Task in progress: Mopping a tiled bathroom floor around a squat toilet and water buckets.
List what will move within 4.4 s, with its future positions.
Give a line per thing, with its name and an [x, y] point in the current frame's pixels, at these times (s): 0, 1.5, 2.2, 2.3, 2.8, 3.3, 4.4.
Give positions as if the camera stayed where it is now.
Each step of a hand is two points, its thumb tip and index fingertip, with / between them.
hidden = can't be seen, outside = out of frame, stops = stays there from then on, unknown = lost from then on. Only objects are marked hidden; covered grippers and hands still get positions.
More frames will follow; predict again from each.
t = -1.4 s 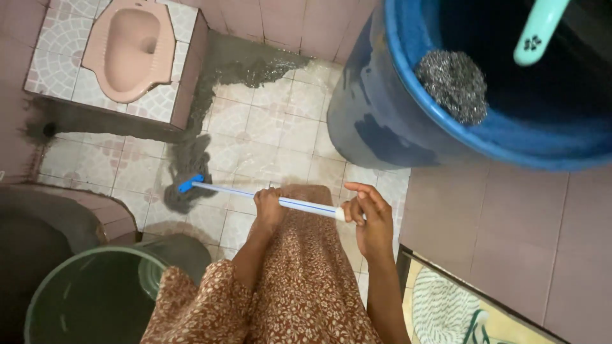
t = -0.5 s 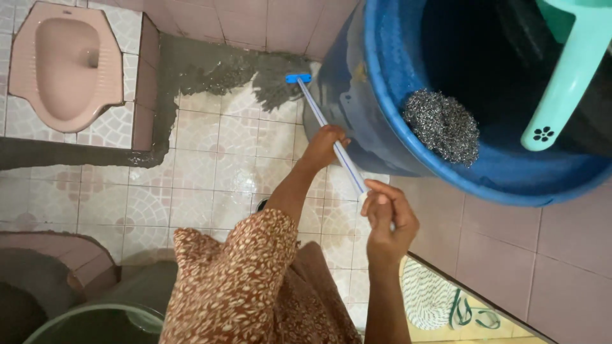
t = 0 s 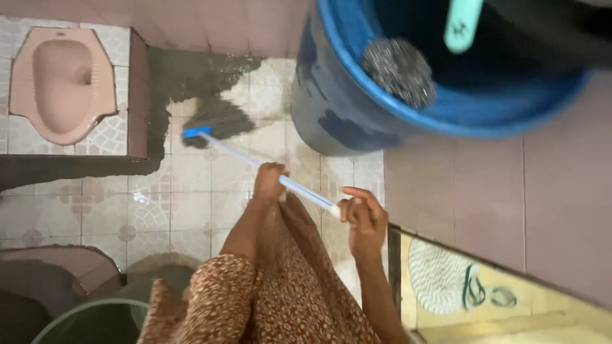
string mop with blue and white handle: [260, 167] [435, 290] [405, 283] [444, 297] [507, 296] outside outside
left hand: [286, 176]/[286, 174] [428, 305]/[433, 305] [412, 293]/[400, 293] [444, 305]/[430, 303] [466, 304]/[469, 305] outside outside
right hand: [357, 197]/[345, 190] outside outside outside outside outside outside

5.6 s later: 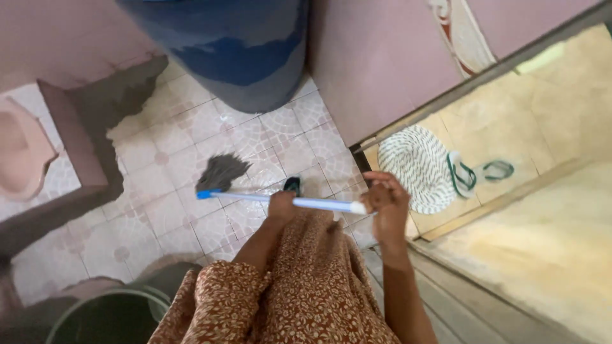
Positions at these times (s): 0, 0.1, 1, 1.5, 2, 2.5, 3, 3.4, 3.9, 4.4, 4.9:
string mop with blue and white handle: [268, 199] [246, 207] [151, 124] [165, 197] [174, 277] [79, 283] [94, 293] [156, 318] outside outside outside
left hand: [300, 205]/[295, 200] [282, 211]/[279, 207] [209, 118]/[205, 117] [207, 163]/[205, 162] [193, 238]/[197, 243] [107, 234]/[111, 240] [115, 240]/[120, 245] [163, 266]/[165, 266] [189, 339]/[201, 335] outside outside
right hand: [372, 186]/[367, 176] [342, 188]/[334, 179] [204, 124]/[198, 127] [144, 97]/[137, 101] [136, 206]/[135, 211] [37, 237]/[34, 242] [42, 241]/[38, 250] [29, 280]/[25, 287] outside outside outside

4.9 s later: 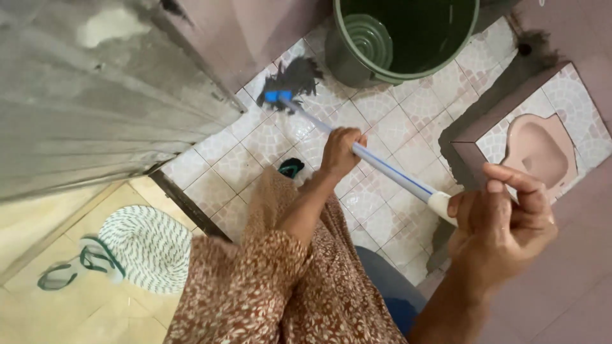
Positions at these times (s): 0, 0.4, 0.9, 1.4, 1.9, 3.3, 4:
string mop with blue and white handle: [329, 131] [288, 175] [364, 150] [489, 75] [500, 126] [537, 140] [493, 274]
left hand: [367, 137]/[356, 144] [317, 184]/[317, 180] [384, 169]/[382, 174] [487, 108]/[477, 108] [472, 154]/[464, 151] [492, 172]/[495, 165] [440, 287]/[433, 276]
right hand: [503, 178]/[489, 176] [415, 173]/[405, 168] [561, 178]/[553, 167] [609, 137]/[604, 130] [567, 187]/[567, 179] [578, 209]/[582, 203] outside

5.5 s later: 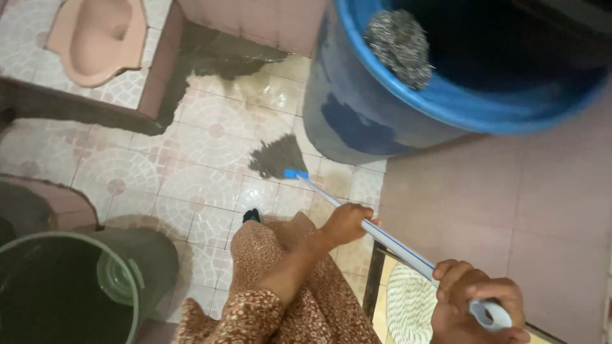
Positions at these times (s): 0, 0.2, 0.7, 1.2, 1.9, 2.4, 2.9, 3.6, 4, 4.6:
string mop with blue and white handle: [342, 207] [352, 215] [313, 156] [245, 110] [210, 229] [326, 222] [315, 186] [164, 223] [229, 228] [325, 154]
left hand: [379, 223]/[365, 223] [384, 232]/[378, 232] [350, 177]/[343, 179] [282, 130]/[278, 133] [246, 213]/[245, 220] [354, 226]/[349, 230] [332, 203]/[332, 204] [210, 215]/[205, 222] [266, 218]/[263, 227] [341, 170]/[336, 171]
right hand: [527, 333]/[470, 300] outside/[471, 332] [439, 270]/[408, 264] [320, 182]/[306, 180] [330, 244]/[315, 256] [457, 322]/[432, 322] [402, 301]/[380, 296] [277, 234]/[259, 244] [361, 268]/[337, 271] [403, 250]/[382, 243]

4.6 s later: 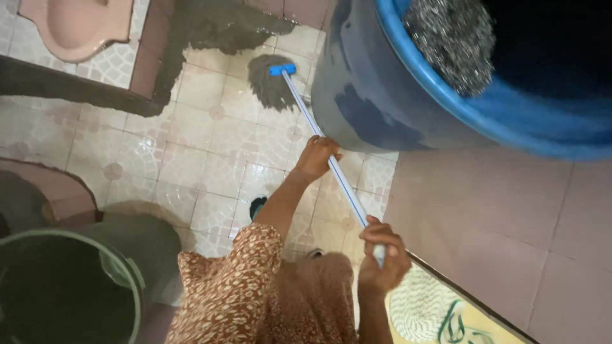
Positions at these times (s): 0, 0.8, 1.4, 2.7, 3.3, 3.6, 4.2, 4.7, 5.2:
string mop with blue and white handle: [319, 135] [207, 202] [337, 220] [213, 242] [265, 269] [173, 245] [31, 219] [248, 248] [305, 258]
left hand: [341, 154]/[335, 154] [248, 196]/[243, 202] [375, 221]/[366, 225] [259, 230]/[256, 231] [307, 270]/[310, 263] [228, 237]/[230, 233] [111, 203]/[100, 204] [299, 250]/[291, 249] [339, 271]/[338, 264]
right hand: [395, 249]/[372, 239] [332, 232]/[306, 236] outside [357, 291]/[336, 287] outside [290, 336]/[270, 328] [111, 264]/[105, 264] outside outside

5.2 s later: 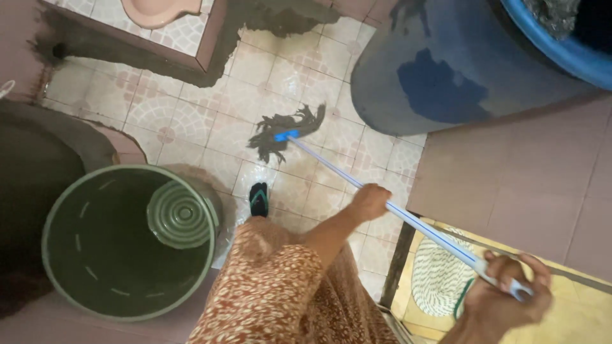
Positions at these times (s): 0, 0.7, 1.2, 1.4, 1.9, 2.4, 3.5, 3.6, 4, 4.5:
string mop with blue and white handle: [361, 187] [187, 140] [337, 188] [399, 216] [407, 149] [379, 58] [353, 164] [374, 162] [399, 121] [334, 65]
left hand: [386, 209]/[385, 203] [220, 157]/[212, 142] [363, 204]/[367, 189] [418, 235]/[419, 227] [415, 174]/[410, 174] [385, 96]/[390, 92] [374, 175]/[370, 180] [396, 176]/[391, 181] [414, 152]/[406, 149] [344, 100]/[344, 98]
right hand: [539, 285]/[520, 271] [284, 166]/[268, 164] [495, 263]/[481, 247] [579, 333]/[568, 314] [500, 250]/[491, 246] [463, 135]/[452, 133] [500, 231]/[493, 219] [527, 247]/[521, 238] [514, 228]/[505, 226] [426, 144]/[421, 140]

